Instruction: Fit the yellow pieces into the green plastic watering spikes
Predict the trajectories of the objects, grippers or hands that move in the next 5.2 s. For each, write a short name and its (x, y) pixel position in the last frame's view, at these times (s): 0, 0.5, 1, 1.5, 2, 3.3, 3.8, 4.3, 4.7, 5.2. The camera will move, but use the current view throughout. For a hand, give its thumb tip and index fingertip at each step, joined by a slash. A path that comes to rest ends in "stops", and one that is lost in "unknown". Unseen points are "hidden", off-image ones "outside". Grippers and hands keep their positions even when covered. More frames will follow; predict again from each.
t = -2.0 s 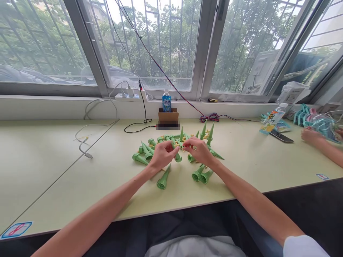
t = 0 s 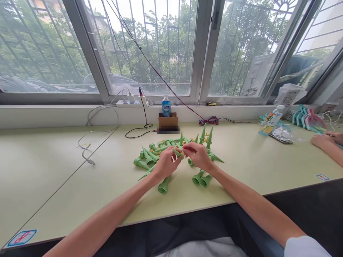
left hand: (182, 156)/(182, 156) (181, 157)/(181, 162) (181, 159)/(180, 164) (182, 158)/(183, 162) (181, 155)/(183, 157) (183, 156)/(185, 157) (182, 154)/(183, 155) (181, 155)/(183, 156) (181, 155)/(183, 157) (184, 158)/(185, 159)
right hand: (184, 150)/(183, 151) (181, 152)/(182, 154) (182, 153)/(182, 156) (183, 152)/(182, 155) (183, 153)/(179, 151) (184, 150)/(190, 160) (181, 153)/(183, 154) (181, 155)/(183, 155) (181, 155)/(183, 156) (181, 154)/(193, 160)

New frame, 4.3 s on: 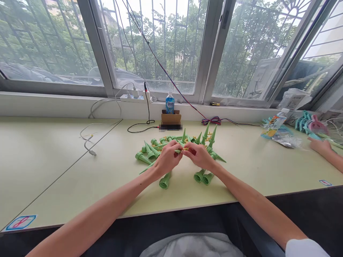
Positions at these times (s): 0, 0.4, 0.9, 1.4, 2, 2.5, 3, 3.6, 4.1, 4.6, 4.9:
left hand: (183, 152)/(184, 153) (183, 152)/(185, 153) (185, 155)/(186, 156) (185, 152)/(186, 154) (184, 151)/(185, 153) (184, 153)/(185, 154) (183, 149)/(183, 151) (183, 151)/(184, 153) (182, 150)/(186, 150) (182, 141)/(179, 142) (183, 142)/(180, 141)
right hand: (182, 151)/(184, 152) (182, 152)/(184, 153) (183, 150)/(194, 157) (185, 149)/(192, 156) (185, 148)/(186, 152) (186, 149)/(193, 156) (184, 149)/(187, 153) (184, 150)/(189, 155) (184, 150)/(192, 157) (186, 147)/(190, 153) (186, 147)/(186, 153)

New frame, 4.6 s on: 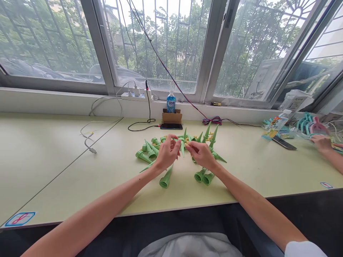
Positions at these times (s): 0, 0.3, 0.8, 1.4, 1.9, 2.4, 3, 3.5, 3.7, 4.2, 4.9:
left hand: (182, 140)/(180, 141) (184, 141)/(181, 141) (183, 143)/(183, 142) (184, 144)/(185, 140) (184, 147)/(185, 142) (186, 144)/(179, 143) (181, 137)/(178, 146) (182, 139)/(179, 147) (182, 139)/(180, 147) (186, 143)/(185, 145) (188, 152)/(186, 141)

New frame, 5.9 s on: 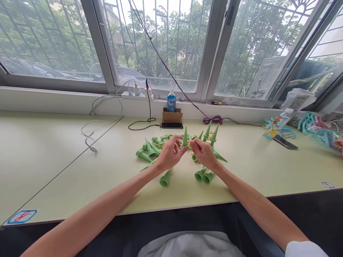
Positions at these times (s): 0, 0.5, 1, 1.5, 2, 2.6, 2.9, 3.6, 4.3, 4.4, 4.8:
green plastic watering spike: (185, 141) (185, 142) (185, 144) (185, 145) stops
left hand: (187, 148)/(184, 141) (190, 148)/(185, 143) (186, 138)/(185, 144) (185, 139)/(184, 146) (191, 149)/(186, 143) (189, 153)/(186, 141) (189, 149)/(186, 141) (183, 137)/(182, 149) (184, 139)/(185, 152) (184, 139)/(184, 149) (184, 140)/(184, 148)

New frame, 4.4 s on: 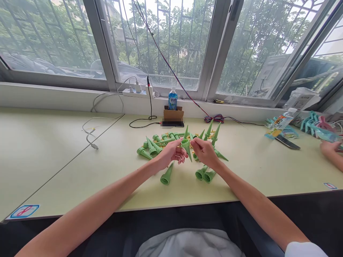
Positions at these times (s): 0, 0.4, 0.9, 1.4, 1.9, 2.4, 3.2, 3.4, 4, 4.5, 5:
left hand: (185, 137)/(185, 148) (186, 138)/(185, 146) (186, 138)/(185, 146) (186, 139)/(185, 146) (186, 138)/(185, 145) (186, 138)/(185, 146) (187, 139)/(187, 146) (187, 139)/(187, 146) (187, 140)/(189, 148) (191, 143)/(191, 150) (194, 147)/(191, 150)

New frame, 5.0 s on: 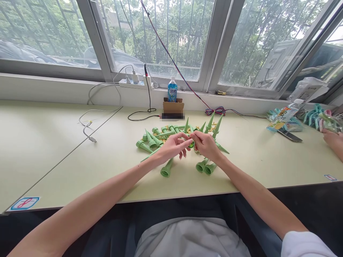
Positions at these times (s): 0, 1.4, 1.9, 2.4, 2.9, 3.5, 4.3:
green plastic watering spike: (191, 143) (183, 142) (185, 144) (187, 143) (187, 142) (185, 142) (185, 138)
left hand: (195, 140)/(191, 143) (186, 136)/(186, 140) (190, 137)/(187, 140) (190, 139)/(187, 136) (191, 140)/(188, 136) (190, 136)/(186, 134) (192, 140)/(186, 132)

